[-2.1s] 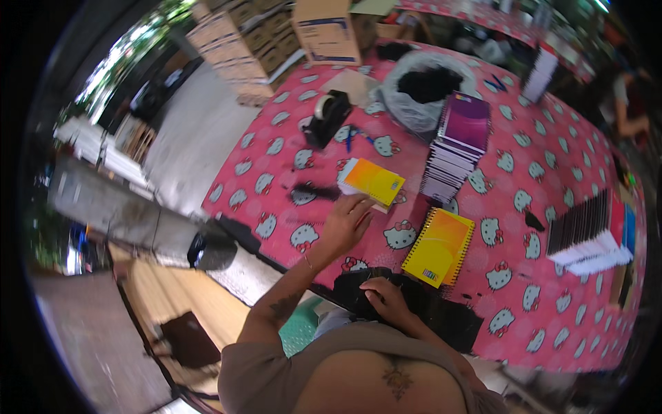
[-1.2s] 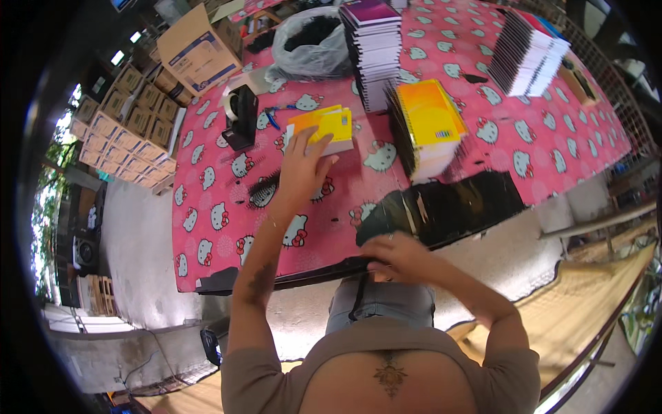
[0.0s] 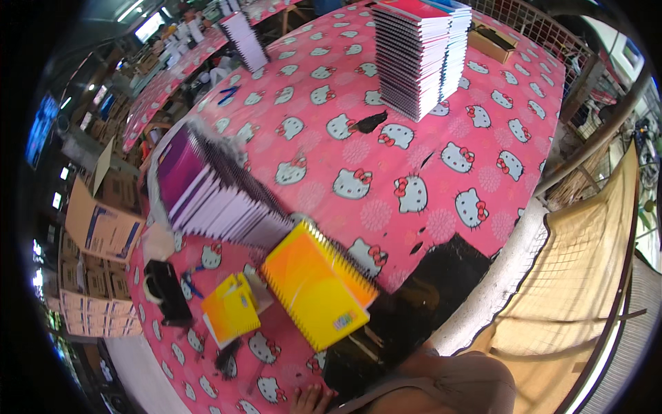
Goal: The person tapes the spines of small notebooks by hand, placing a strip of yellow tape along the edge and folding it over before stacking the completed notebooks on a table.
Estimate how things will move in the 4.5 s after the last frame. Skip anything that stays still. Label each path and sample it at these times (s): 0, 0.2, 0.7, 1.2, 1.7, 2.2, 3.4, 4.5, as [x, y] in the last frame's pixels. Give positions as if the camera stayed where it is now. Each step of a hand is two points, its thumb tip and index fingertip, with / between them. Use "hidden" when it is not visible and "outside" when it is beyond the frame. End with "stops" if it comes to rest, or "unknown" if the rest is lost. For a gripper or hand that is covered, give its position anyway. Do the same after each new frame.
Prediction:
yellow-orange notebook: [230, 313] [230, 313] [230, 313] [230, 313] [230, 315] [233, 311] [319, 367] [315, 366]
black spiral binding coil: hidden hidden hidden hidden hidden hidden [259, 381] [279, 374]
left hand: [337, 405]/[332, 390] [338, 398]/[332, 380] [338, 399]/[331, 383] [341, 393]/[333, 383] [248, 320]/[235, 306] [256, 319]/[240, 308] [315, 364]/[295, 353] [282, 381]/[281, 372]
right hand: [379, 341]/[377, 334] [378, 335]/[375, 329] [375, 334]/[372, 325] [388, 337]/[384, 325] [375, 406]/[358, 393] [336, 373]/[321, 363] [328, 357]/[323, 342] [333, 356]/[320, 352]

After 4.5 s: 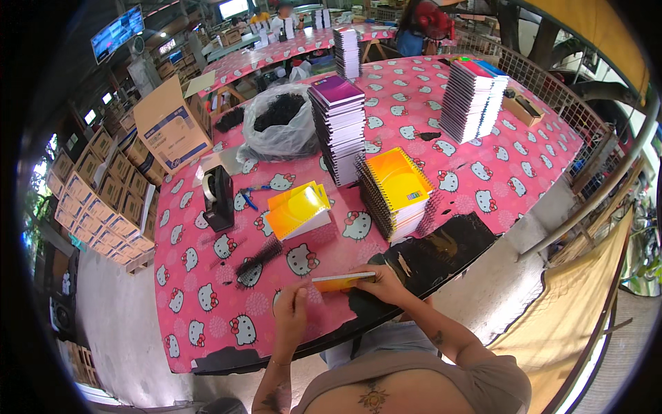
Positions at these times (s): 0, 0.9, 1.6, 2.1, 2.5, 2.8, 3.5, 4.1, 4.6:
black spiral binding coil: [300, 288] [295, 295] [294, 292] [297, 287] [312, 270] [317, 269] [301, 279] [305, 282] [318, 285]
left hand: [301, 293]/[303, 285] [305, 286]/[304, 278] [306, 285]/[307, 280] [310, 285]/[309, 274] [330, 281]/[309, 254] [339, 292]/[315, 261] [355, 308]/[328, 275] [357, 288]/[328, 255] [347, 289]/[338, 267]
right hand: [356, 284]/[347, 276] [352, 279]/[345, 273] [353, 279]/[347, 273] [353, 281]/[348, 274] [355, 277]/[351, 269] [349, 282]/[345, 273] [343, 287]/[340, 278] [344, 288]/[338, 281] [341, 292]/[336, 285]

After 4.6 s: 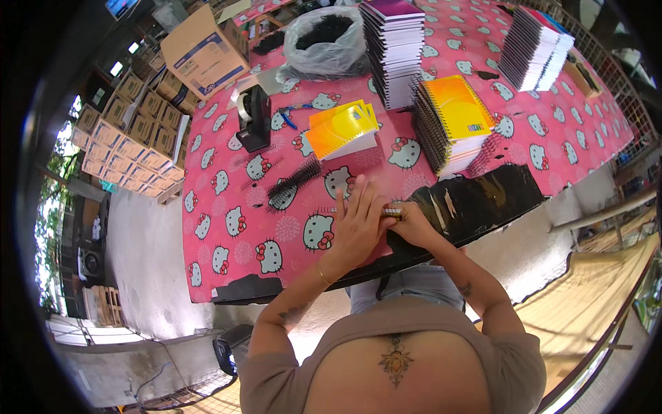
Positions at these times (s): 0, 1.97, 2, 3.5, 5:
yellow-orange notebook: [385, 212] [492, 85] [504, 76] [460, 100] [460, 102]
yellow-orange notebook: [339, 130] [339, 130] [339, 130] [339, 130] [388, 191]
black spiral binding coil: [357, 211] [520, 90] [528, 83] hidden hidden
left hand: [388, 220]/[382, 195] [447, 103]/[450, 79] [448, 105]/[452, 83] [452, 95]/[421, 99] [305, 178]/[301, 169]
right hand: [381, 222]/[376, 214] [509, 79]/[503, 62] [517, 70]/[511, 56] [468, 90]/[455, 100] [396, 194]/[393, 181]

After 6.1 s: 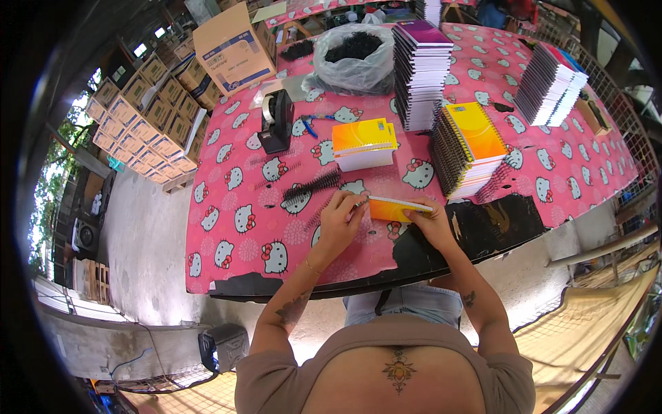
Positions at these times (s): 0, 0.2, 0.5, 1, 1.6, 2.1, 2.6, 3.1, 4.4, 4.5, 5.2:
yellow-orange notebook: [399, 210] [400, 212] [399, 216] [399, 226] [402, 220] [394, 225] [394, 224] [393, 217] [393, 215] [397, 215] [400, 221]
black spiral binding coil: [346, 211] [348, 211] [357, 211] [347, 208] [366, 199] [376, 210] [381, 216] [386, 214] [384, 215] [387, 213] [400, 213]
left hand: [364, 208]/[364, 199] [367, 208]/[368, 199] [370, 213]/[372, 198] [383, 224]/[377, 202] [389, 219]/[374, 188] [385, 207]/[361, 165] [407, 244]/[387, 199] [397, 228]/[391, 196] [400, 226]/[397, 207] [398, 221]/[395, 206] [398, 218]/[396, 209]
right hand: [405, 213]/[403, 206] [406, 215]/[404, 207] [406, 218]/[404, 209] [401, 225]/[400, 218] [403, 220]/[402, 212] [392, 223]/[390, 212] [391, 226]/[388, 215] [390, 225]/[385, 217] [390, 226]/[386, 214] [391, 225]/[387, 211] [408, 216]/[407, 209]

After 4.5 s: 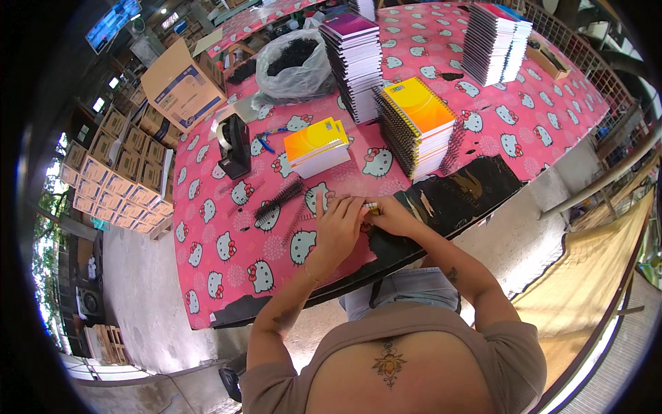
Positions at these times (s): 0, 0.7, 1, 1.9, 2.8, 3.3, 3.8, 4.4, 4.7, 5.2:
yellow-orange notebook: [365, 208] [368, 213] [368, 214] [368, 213] [420, 105] stops
yellow-orange notebook: [312, 140] [312, 140] [312, 140] [312, 140] [312, 140] [312, 140] [314, 141] [369, 212] [372, 205] [374, 207]
black spiral binding coil: [354, 208] [367, 205] [367, 205] [367, 203] [400, 115] stops
black spiral binding coil: [294, 219] [294, 219] [294, 219] [294, 219] [294, 219] [294, 219] [294, 219] [294, 219] [305, 213] [321, 214]
left hand: [366, 213]/[360, 199] [365, 210]/[361, 202] [366, 215]/[363, 206] [364, 211]/[362, 201] [401, 123]/[413, 115] [388, 126]/[398, 112] [318, 158]/[320, 147] [354, 218]/[343, 197] [316, 208]/[315, 195] [332, 210]/[331, 199]
right hand: [363, 218]/[355, 207] [375, 206]/[373, 199] [378, 208]/[376, 203] [373, 205]/[380, 199] [444, 130]/[450, 105] [451, 133]/[456, 106] [413, 205]/[409, 190] [379, 217]/[378, 203] [382, 211]/[376, 200] [384, 210]/[379, 201]

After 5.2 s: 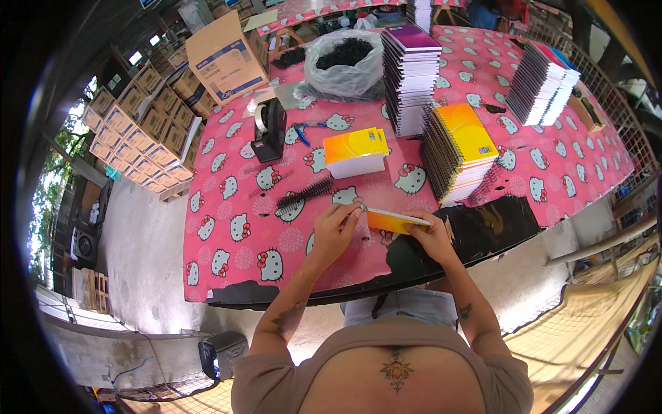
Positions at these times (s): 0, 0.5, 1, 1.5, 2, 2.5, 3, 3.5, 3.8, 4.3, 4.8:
yellow-orange notebook: [397, 221] [396, 225] [392, 228] [394, 232] [389, 224] [400, 223] [402, 224] [409, 217] [404, 212] [413, 218] [415, 223]
black spiral binding coil: [345, 217] [352, 210] [347, 215] [355, 221] [363, 205] [384, 205] [386, 208] [395, 210] [400, 207] [407, 214] [415, 216]
left hand: [357, 216]/[359, 206] [376, 222]/[371, 198] [360, 225]/[361, 216] [368, 229]/[369, 217] [382, 248]/[368, 215] [393, 250]/[382, 213] [404, 242]/[391, 201] [413, 232]/[402, 191] [415, 249]/[409, 211] [411, 220]/[408, 212] [413, 219]/[411, 213]
right hand: [407, 227]/[403, 217] [403, 229]/[400, 218] [403, 233]/[398, 219] [403, 234]/[398, 222] [396, 228]/[394, 215] [402, 229]/[398, 217] [399, 228]/[394, 217] [400, 226]/[395, 215] [406, 222]/[402, 208] [403, 228]/[401, 215] [429, 224]/[425, 218]

